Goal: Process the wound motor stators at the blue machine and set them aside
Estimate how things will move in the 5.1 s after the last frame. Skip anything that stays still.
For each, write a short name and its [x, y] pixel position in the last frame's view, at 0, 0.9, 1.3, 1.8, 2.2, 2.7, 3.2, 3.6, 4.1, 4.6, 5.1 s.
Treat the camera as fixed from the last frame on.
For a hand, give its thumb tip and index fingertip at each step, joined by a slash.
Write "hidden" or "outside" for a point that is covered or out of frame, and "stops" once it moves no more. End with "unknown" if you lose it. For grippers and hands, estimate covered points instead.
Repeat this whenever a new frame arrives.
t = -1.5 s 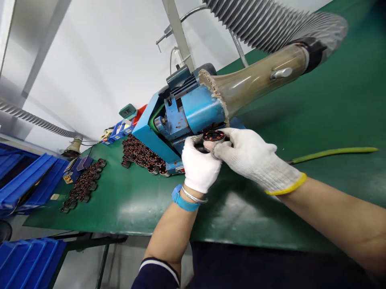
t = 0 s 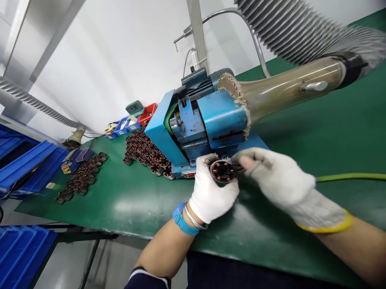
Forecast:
copper-wound motor stator: [223, 172] [226, 147] [227, 146] [226, 147] [230, 172] [223, 160] [224, 149] [229, 154] [177, 194] [219, 163] [225, 148]
left hand: [231, 179]/[216, 160] [252, 150]/[222, 143] [249, 148]/[224, 143] [256, 151]/[225, 146] [250, 172]/[223, 163] [241, 165]/[220, 150] [241, 151]/[222, 142] [253, 160]/[226, 145] [171, 198]/[185, 185] [240, 172]/[216, 156] [240, 151]/[230, 146]
right hand: [235, 158]/[238, 159] [227, 150]/[220, 141] [227, 148]/[220, 142] [229, 152]/[224, 143] [239, 157]/[239, 160] [220, 165]/[220, 149] [224, 148]/[220, 140] [228, 156]/[228, 144] [217, 202]/[216, 187] [215, 169]/[217, 154] [229, 149]/[222, 140]

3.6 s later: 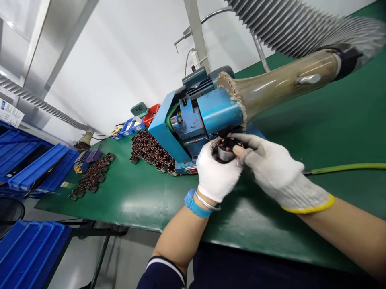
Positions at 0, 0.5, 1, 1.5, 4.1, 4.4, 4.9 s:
copper-wound motor stator: [227, 149] [179, 187] [219, 158] [223, 143] hidden hidden hidden
copper-wound motor stator: [134, 159] [134, 159] [134, 159] [134, 159] [210, 186] [217, 194] [227, 156]
left hand: [249, 154]/[224, 140] [173, 191]/[187, 179] [238, 165]/[216, 151] [237, 145]/[228, 141] [211, 205]/[210, 180] [216, 216]/[218, 188] [243, 171]/[221, 149]
right hand: [225, 150]/[226, 139] [216, 193]/[216, 180] [214, 163]/[217, 150] [226, 143]/[220, 136] [216, 178]/[212, 176] [222, 165]/[229, 175] [217, 161]/[220, 145]

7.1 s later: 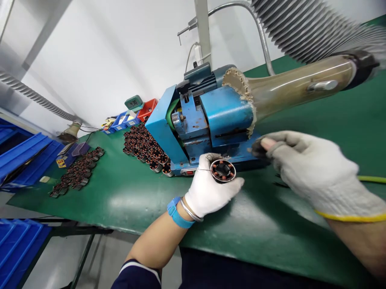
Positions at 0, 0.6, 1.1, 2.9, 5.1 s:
copper-wound motor stator: [223, 171] [225, 148] [229, 145] [228, 155] [122, 161]
left hand: [244, 182]/[221, 159] [254, 148]/[228, 141] [249, 143]/[231, 139] unknown
right hand: [251, 143]/[254, 147] [229, 151]/[225, 137] [234, 146]/[225, 137] [219, 165]/[218, 147] unknown

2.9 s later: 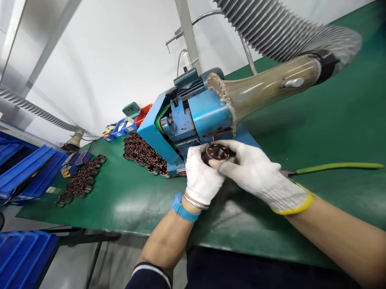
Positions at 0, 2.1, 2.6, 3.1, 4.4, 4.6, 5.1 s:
copper-wound motor stator: [217, 153] [123, 166] hidden hidden hidden hidden hidden
copper-wound motor stator: hidden [160, 169] [198, 192] [204, 193] [216, 165] [215, 172] [210, 170]

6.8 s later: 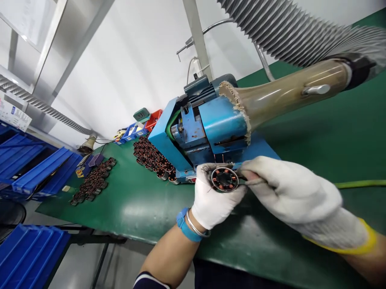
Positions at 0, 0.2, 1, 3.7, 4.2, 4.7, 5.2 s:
copper-wound motor stator: [224, 180] [221, 179] [225, 157] [207, 200] [121, 189] hidden hidden
copper-wound motor stator: hidden hidden hidden [161, 177] [161, 177] [166, 192] [215, 203]
left hand: [254, 186]/[222, 170] [245, 185]/[220, 166] [240, 157]/[226, 146] [227, 218]/[209, 185] [150, 196]/[133, 188] [176, 196]/[170, 194] [227, 222]/[207, 177]
right hand: [242, 173]/[237, 176] [257, 144]/[259, 161] [226, 153]/[222, 149] [236, 203]/[224, 183] unknown

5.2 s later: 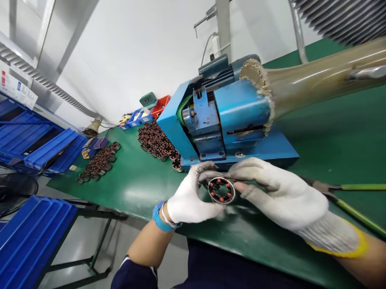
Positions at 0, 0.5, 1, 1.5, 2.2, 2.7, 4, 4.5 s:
copper-wound motor stator: [221, 191] [235, 171] [248, 142] [252, 150] [238, 169] [234, 167] [243, 142] [243, 162]
left hand: [230, 210]/[214, 165] [249, 188]/[228, 157] [272, 155]/[247, 138] [259, 162]/[246, 143] [260, 180]/[240, 162] [259, 175]/[235, 158] [265, 139]/[240, 139] [272, 161]/[237, 153]

